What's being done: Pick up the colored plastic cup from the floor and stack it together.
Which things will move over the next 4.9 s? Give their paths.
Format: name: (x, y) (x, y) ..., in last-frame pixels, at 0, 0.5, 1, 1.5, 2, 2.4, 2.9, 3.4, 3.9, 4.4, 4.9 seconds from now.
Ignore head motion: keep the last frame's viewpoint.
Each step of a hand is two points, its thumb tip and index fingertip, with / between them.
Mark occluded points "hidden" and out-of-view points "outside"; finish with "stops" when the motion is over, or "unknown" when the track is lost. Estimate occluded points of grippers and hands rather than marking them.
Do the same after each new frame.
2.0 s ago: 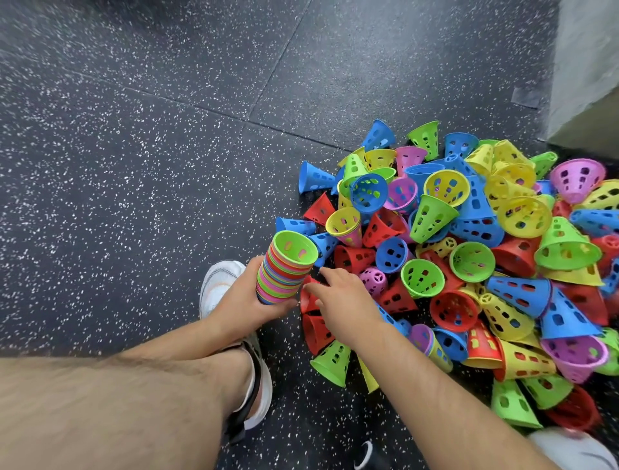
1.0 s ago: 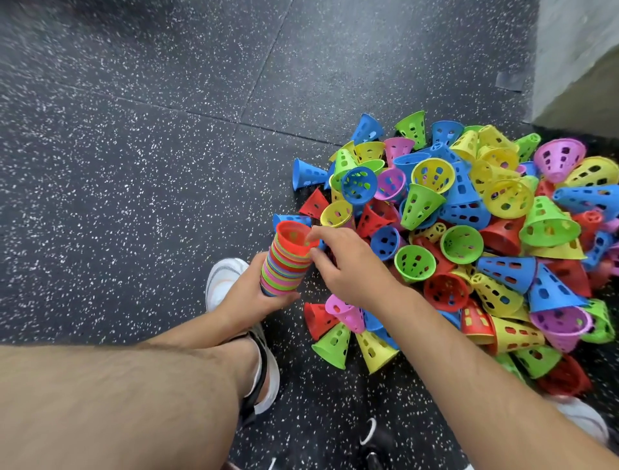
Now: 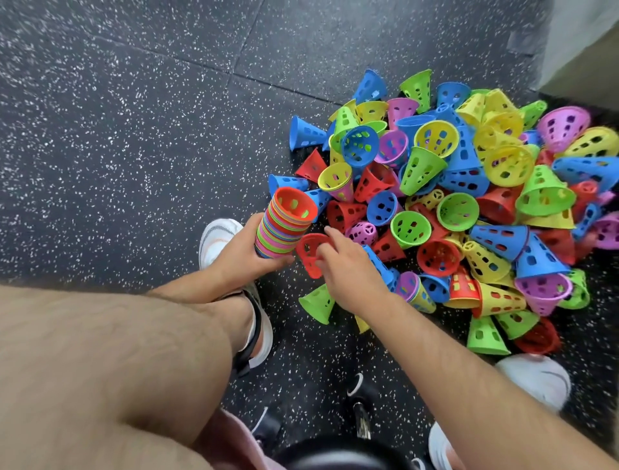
red plastic cup: (311, 254) (332, 181) (301, 208) (293, 203) (298, 206) hidden hidden hidden hidden hidden hidden
pink plastic cup: (345, 254) (345, 254) (345, 254) (311, 247) (352, 181) (298, 195) (294, 203) (296, 201) hidden hidden hidden
green plastic cup: (318, 303) (318, 303) (318, 303) (318, 303) (318, 303) (318, 303) (303, 291) (334, 220) (302, 193) (303, 208) (303, 210)
yellow plastic cup: (362, 324) (362, 324) (362, 324) (362, 324) (362, 324) (362, 324) (362, 324) (362, 324) (362, 324) (319, 316) (320, 292)
right hand: (322, 265)/(324, 259) (349, 190)/(347, 184) (321, 225)/(317, 206) (323, 258)/(311, 239) (364, 199)/(365, 197) (306, 226)/(308, 206) (319, 287)/(287, 279) (345, 225)/(346, 225) (314, 213)/(314, 204) (313, 308)/(317, 301) (313, 317)/(320, 276)

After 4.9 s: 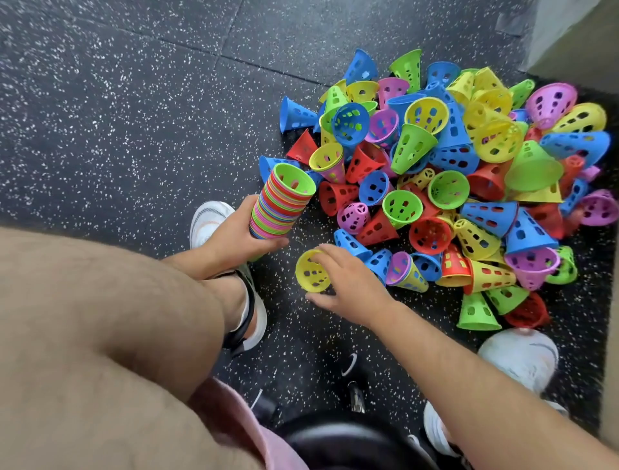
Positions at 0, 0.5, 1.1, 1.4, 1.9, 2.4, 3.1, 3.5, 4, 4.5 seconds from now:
stack of multicolored cups: (280, 204) (279, 204) (262, 198) (263, 198) (268, 199) (268, 206) (258, 197) (263, 199) stops
yellow plastic cup: (313, 270) (338, 143) (260, 162) (264, 162) (271, 164) hidden hidden hidden hidden hidden
blue plastic cup: (314, 178) (308, 181) (302, 185) (303, 186) (325, 156) (276, 175) (260, 171) (265, 173) (262, 177) hidden
blue plastic cup: (274, 167) (274, 167) (274, 167) (274, 167) (274, 167) (281, 174) (289, 182) (312, 160) (283, 159) (272, 172)
nested yellow and pink cups: (329, 162) (329, 162) (329, 162) (329, 162) (329, 162) (329, 162) (329, 162) (329, 162) (329, 162) (302, 176)
left hand: (288, 242)/(271, 206) (287, 242)/(273, 208) (277, 230)/(255, 203) (279, 231)/(257, 202) (281, 234)/(261, 204) (282, 242)/(265, 210) (276, 232)/(253, 205) (279, 234)/(257, 207) stops
right hand: (307, 296)/(313, 256) (332, 149)/(355, 129) (308, 201)/(306, 196) (306, 211)/(309, 192) (307, 165)/(337, 152) (270, 185)/(277, 158) (289, 210)/(293, 187) (299, 182)/(325, 158) (276, 167)/(289, 145) (311, 186)/(301, 164)

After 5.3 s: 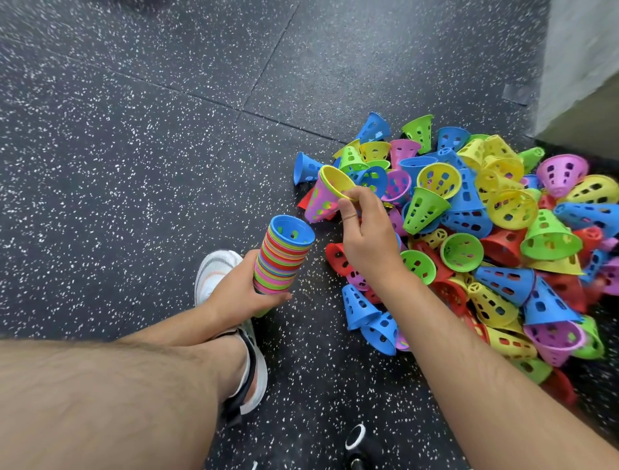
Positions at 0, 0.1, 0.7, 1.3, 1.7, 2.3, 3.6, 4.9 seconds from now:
stack of multicolored cups: (281, 256) (284, 258) (294, 264) (308, 269) (309, 267) (294, 259) (304, 264) (308, 263)
nested yellow and pink cups: (328, 193) (325, 200) (319, 246) (338, 250) (339, 245) hidden hidden hidden
red plastic cup: (339, 258) (339, 258) (347, 261) (358, 249) (379, 215) (306, 228) (320, 236) hidden
red plastic cup: (306, 201) (306, 201) (306, 201) (306, 201) (306, 201) (313, 201) (337, 228) (330, 236)
left hand: (291, 296)/(274, 264) (292, 299)/(276, 266) (295, 309)/(284, 272) (306, 316)/(297, 272) (309, 313)/(299, 272) (301, 303)/(284, 270) (307, 309)/(292, 275) (310, 309)/(293, 272)
right hand: (345, 200)/(343, 203) (339, 204)/(336, 209) (350, 256)/(344, 248) (342, 262)/(359, 237) (371, 216)/(387, 192) (330, 209)/(325, 191) (333, 239)/(347, 238) (392, 216)/(387, 201)

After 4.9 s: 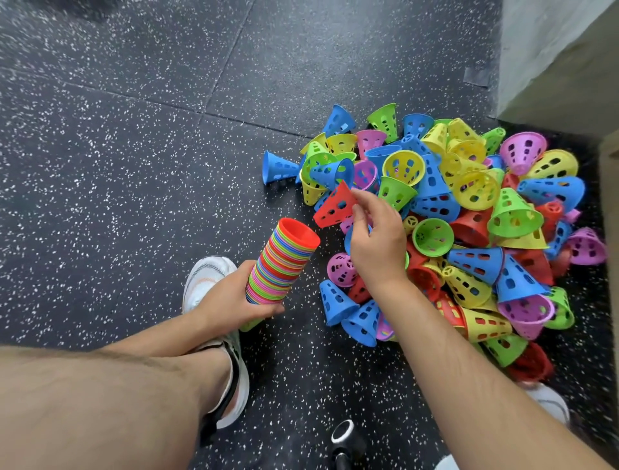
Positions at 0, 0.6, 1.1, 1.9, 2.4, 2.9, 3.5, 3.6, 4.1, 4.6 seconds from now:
stack of multicolored cups: (280, 263) (288, 269) (287, 269) (287, 275) (288, 271) (289, 270) (287, 267) (286, 268) (282, 236) (291, 230)
red plastic cup: (336, 206) (311, 244) (309, 243) (308, 252) hidden hidden hidden hidden hidden hidden
blue plastic cup: (337, 302) (337, 302) (328, 303) (327, 243) (314, 243) (314, 242) (313, 238) (306, 242) hidden hidden
pink plastic cup: (341, 269) (341, 269) (341, 269) (341, 269) (336, 270) (328, 279) (334, 218) (318, 226) (301, 203) (310, 198)
left hand: (284, 309)/(267, 273) (284, 318)/(275, 275) (283, 319)/(273, 276) (284, 324)/(276, 281) (284, 320)/(276, 278) (284, 320)/(275, 276) (285, 319)/(273, 276) (285, 318)/(273, 276) (286, 284)/(266, 252) (290, 274)/(274, 241)
right hand: (357, 208)/(352, 193) (343, 271)/(338, 260) (331, 326)/(335, 298) (315, 248)/(325, 227) (344, 269)/(343, 263) (324, 288)/(331, 265) (350, 221)/(352, 221) (330, 230)/(333, 232) (331, 193)/(326, 189) (342, 175)/(338, 164)

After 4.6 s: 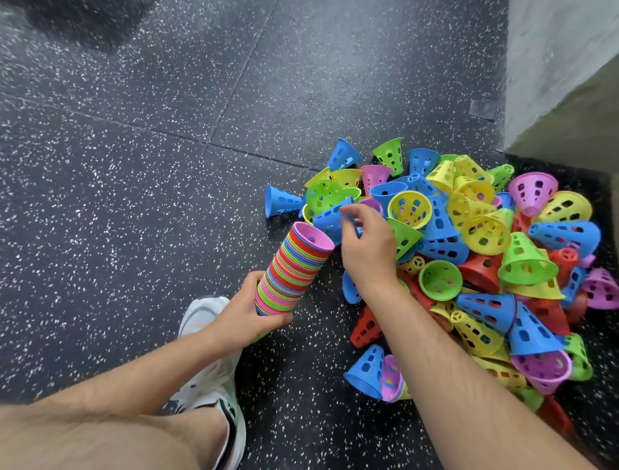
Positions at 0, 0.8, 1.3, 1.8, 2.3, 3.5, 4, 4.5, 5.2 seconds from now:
stack of multicolored cups: (293, 270) (287, 269) (280, 263) (281, 265) (291, 276) (310, 301) (312, 303) (308, 296) (309, 294)
blue plastic cup: (335, 221) (307, 235) (295, 225) (295, 227) (308, 245) hidden hidden hidden hidden
green plastic cup: (324, 196) (324, 196) (328, 192) (323, 194) (321, 231) (341, 272) (347, 276) (340, 267) hidden
green plastic cup: (391, 301) (391, 301) (391, 301) (391, 301) (391, 301) (391, 301) (383, 293) (388, 278) (342, 267)
left hand: (291, 319)/(275, 281) (288, 319)/(275, 283) (287, 309)/(270, 275) (286, 311)/(270, 276) (291, 324)/(278, 284) (295, 350)/(295, 303) (294, 349)/(295, 304) (293, 343)/(293, 303) (294, 343)/(292, 301)
right hand: (347, 218)/(343, 207) (321, 247)/(313, 238) (331, 211)/(333, 193) (323, 202)/(336, 185) (313, 233)/(326, 214) (358, 282)/(356, 262) (379, 307)/(369, 298) (411, 283)/(410, 267) (379, 291)/(366, 277)

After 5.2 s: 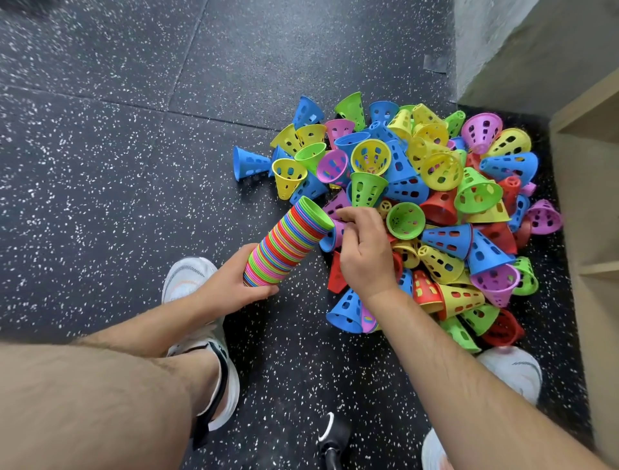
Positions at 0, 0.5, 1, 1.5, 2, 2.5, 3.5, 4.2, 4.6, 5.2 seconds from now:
stack of multicolored cups: (286, 243) (284, 240) (276, 233) (284, 241) (293, 247) (296, 250) (295, 250) (299, 251) (296, 250) (298, 260)
green plastic cup: (315, 213) (311, 208) (299, 197) (312, 210) hidden hidden hidden hidden hidden hidden
nested blue and pink cups: (331, 235) (329, 235) (341, 217) (349, 189) (329, 219) (332, 222) (329, 222) hidden hidden hidden
red plastic cup: (337, 274) (337, 274) (337, 274) (337, 274) (337, 274) (339, 274) (359, 212) (336, 226) (334, 222) hidden
blue plastic cup: (346, 312) (346, 312) (346, 312) (346, 312) (346, 312) (346, 312) (346, 312) (344, 309) (358, 266) (336, 233)
left hand: (276, 290)/(271, 252) (275, 287)/(268, 250) (273, 282)/(260, 247) (275, 290)/(269, 251) (276, 295)/(274, 253) (278, 298)/(277, 255) (279, 298)/(275, 255) (277, 301)/(274, 257) (276, 299)/(274, 257) (280, 305)/(279, 259)
right hand: (350, 226)/(337, 215) (326, 246)/(331, 234) (326, 229)/(355, 206) (352, 187)/(368, 169) (344, 221)/(341, 206) (348, 263)/(353, 264) (381, 212)/(378, 208) (341, 345)/(338, 333) (343, 286)/(366, 261) (343, 234)/(341, 227)

